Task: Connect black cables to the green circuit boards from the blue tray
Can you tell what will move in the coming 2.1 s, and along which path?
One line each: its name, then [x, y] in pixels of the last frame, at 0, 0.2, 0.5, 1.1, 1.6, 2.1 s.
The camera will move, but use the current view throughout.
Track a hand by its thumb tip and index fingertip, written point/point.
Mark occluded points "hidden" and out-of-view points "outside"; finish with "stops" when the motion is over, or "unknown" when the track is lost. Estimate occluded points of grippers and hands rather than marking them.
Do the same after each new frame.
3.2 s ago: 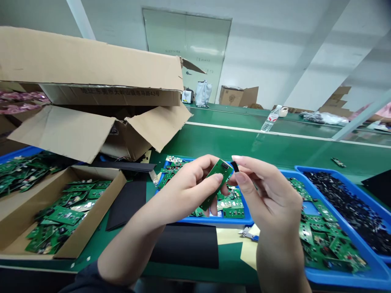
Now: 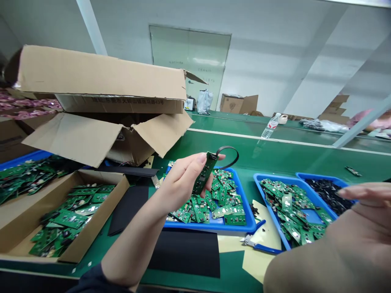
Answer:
green circuit board: [205, 173] [213, 180] [230, 181] [225, 192] [231, 184] [227, 190]
black flat cable: [235, 152] [249, 161] [244, 162] [246, 162] [244, 164] [240, 160]
left hand: [208, 155]/[226, 160] [219, 166]/[236, 168] [232, 189]/[243, 173] [229, 185]/[237, 192] [231, 190]/[237, 183] [237, 188]/[235, 181]

